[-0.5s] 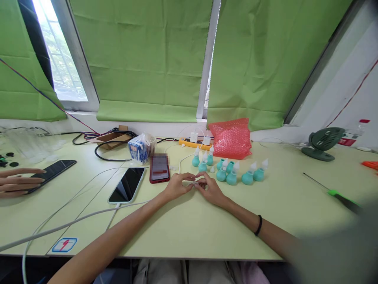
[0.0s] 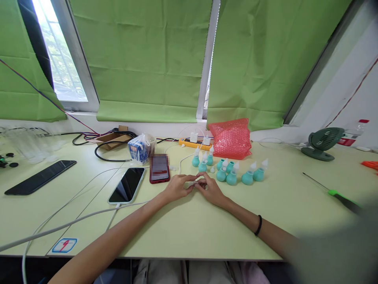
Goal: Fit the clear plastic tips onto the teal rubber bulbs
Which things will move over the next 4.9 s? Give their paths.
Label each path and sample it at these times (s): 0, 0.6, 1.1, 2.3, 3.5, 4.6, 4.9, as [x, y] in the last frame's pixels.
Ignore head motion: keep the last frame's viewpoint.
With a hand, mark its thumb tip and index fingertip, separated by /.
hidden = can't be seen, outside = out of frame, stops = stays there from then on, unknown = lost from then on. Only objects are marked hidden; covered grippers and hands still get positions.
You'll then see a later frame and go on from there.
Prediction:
clear plastic tip: [198, 181] [198, 182] [198, 182] [205, 203] [199, 236] [217, 178] [207, 175]
left hand: [193, 186]/[198, 179] [192, 186]/[198, 180] [191, 186]/[198, 181] [179, 228]/[179, 209] [217, 243]/[202, 220] [219, 194]/[231, 174] [209, 182]/[216, 177]
right hand: [196, 185]/[196, 178] [196, 186]/[196, 179] [196, 185]/[196, 179] [210, 216]/[213, 206] [211, 244]/[214, 239] [223, 191]/[222, 166] [211, 187]/[210, 164]

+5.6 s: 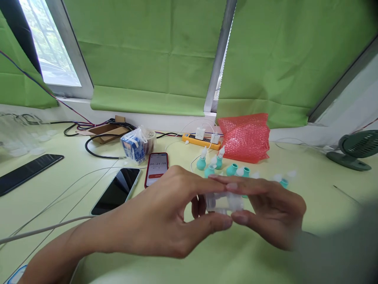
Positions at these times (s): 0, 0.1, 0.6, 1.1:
clear plastic tip: [224, 203] [218, 188] [204, 171] [219, 188]
left hand: [231, 219]/[243, 208] [224, 201]/[234, 193] [212, 183]/[216, 173] [226, 207]/[232, 186]
right hand: [232, 216]/[234, 190] [238, 195]/[235, 174] [242, 153]/[235, 151] [248, 172]/[244, 170]

